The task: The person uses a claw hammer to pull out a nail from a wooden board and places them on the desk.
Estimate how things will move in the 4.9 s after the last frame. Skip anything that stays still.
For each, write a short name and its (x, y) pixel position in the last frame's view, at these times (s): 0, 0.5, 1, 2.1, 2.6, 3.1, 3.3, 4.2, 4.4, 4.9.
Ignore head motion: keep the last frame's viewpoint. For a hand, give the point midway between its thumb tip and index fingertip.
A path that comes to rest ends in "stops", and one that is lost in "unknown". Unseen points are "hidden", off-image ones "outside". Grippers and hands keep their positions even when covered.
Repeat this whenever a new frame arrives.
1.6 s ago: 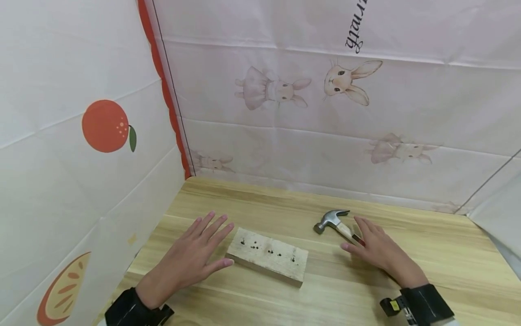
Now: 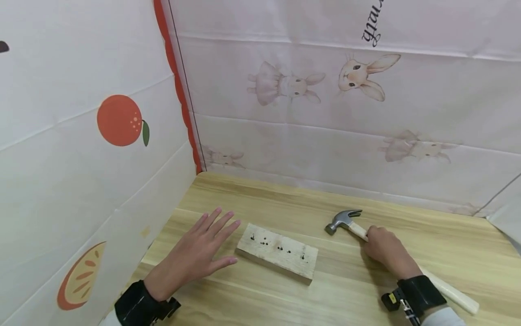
claw hammer with wooden handle: (383, 244) (391, 248) (394, 247) (390, 251) (383, 261) (374, 267) (371, 270) (357, 277) (356, 278) (352, 278)
right hand: (366, 244) (372, 242) (374, 241) (365, 243) (357, 250) (349, 259) (346, 262) (332, 271) (331, 273) (326, 272)

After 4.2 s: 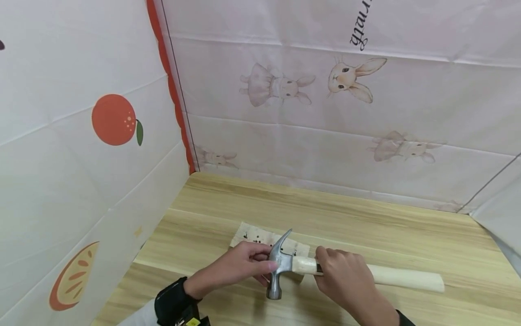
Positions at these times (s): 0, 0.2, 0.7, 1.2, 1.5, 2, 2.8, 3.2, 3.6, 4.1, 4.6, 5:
claw hammer with wooden handle: (345, 271) (345, 272) (341, 272) (337, 271) (335, 262) (338, 251) (348, 257) (358, 256) (363, 255) (364, 253) (367, 251) (369, 249)
left hand: (275, 260) (277, 262) (275, 264) (272, 262) (271, 256) (271, 250) (278, 258) (284, 266) (284, 272) (284, 275) (281, 269) (282, 268)
right hand: (323, 267) (321, 268) (317, 268) (296, 265) (288, 299) (306, 253) (349, 242) (356, 242) stops

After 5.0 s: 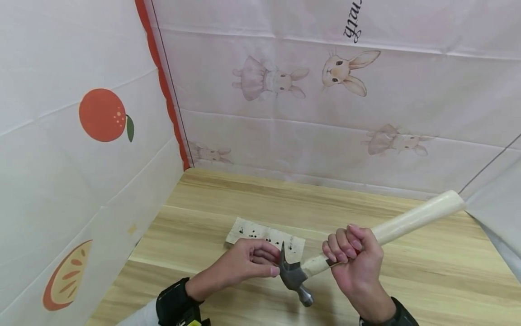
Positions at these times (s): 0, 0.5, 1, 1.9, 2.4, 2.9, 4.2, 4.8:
claw hammer with wooden handle: (361, 243) (364, 242) (367, 243) (371, 237) (371, 236) (372, 237) (330, 209) (312, 208)
left hand: (277, 263) (275, 260) (266, 252) (251, 228) (244, 229) (245, 233) (247, 237) (247, 237)
right hand: (351, 237) (351, 238) (351, 241) (351, 238) (350, 240) (350, 241) (312, 217) (295, 217)

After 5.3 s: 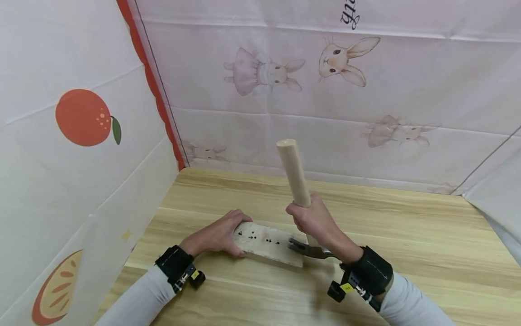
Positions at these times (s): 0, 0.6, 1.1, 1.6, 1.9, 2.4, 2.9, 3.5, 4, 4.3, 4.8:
claw hammer with wooden handle: (304, 204) (302, 203) (303, 203) (309, 203) (315, 203) (325, 203) (335, 203) (352, 210) (362, 216) (369, 219) (374, 221)
right hand: (287, 214) (285, 213) (285, 213) (290, 212) (295, 212) (305, 214) (312, 214) (329, 219) (339, 223) (346, 223) (352, 225)

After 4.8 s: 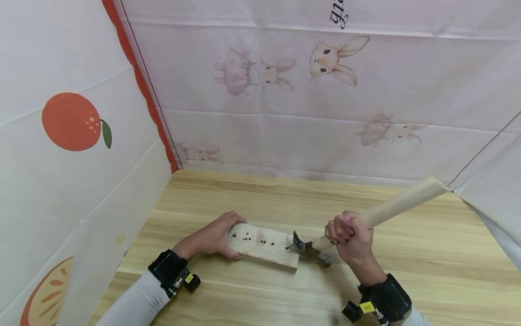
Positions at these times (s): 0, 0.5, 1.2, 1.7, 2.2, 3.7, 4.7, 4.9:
claw hammer with wooden handle: (366, 221) (368, 223) (374, 226) (372, 225) (373, 216) (369, 230) stops
small dark nail: (290, 246) (290, 246) (294, 243) (292, 244) (291, 241) (279, 277) (282, 270) (277, 263)
left hand: (241, 239) (241, 239) (241, 239) (240, 239) (242, 237) (274, 279) (275, 279) (271, 270)
right hand: (344, 225) (346, 227) (355, 228) (353, 227) (354, 220) (352, 231) (345, 237) (346, 238)

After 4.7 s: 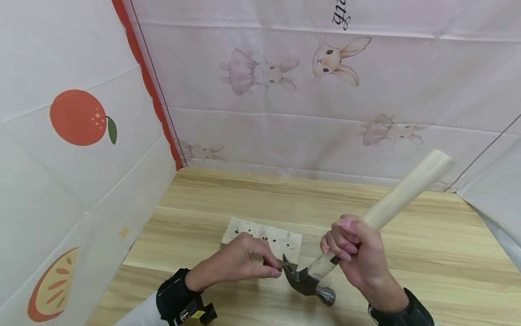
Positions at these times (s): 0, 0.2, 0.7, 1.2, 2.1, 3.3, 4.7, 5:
claw hammer with wooden handle: (366, 228) (366, 228) (368, 229) (371, 232) hidden hidden (370, 202) (351, 194)
small dark nail: (283, 264) (278, 258) (248, 222) (230, 221) hidden hidden (223, 271) (223, 271)
left hand: (277, 273) (272, 264) (246, 233) (228, 233) (218, 262) (219, 274) (237, 228) (242, 233)

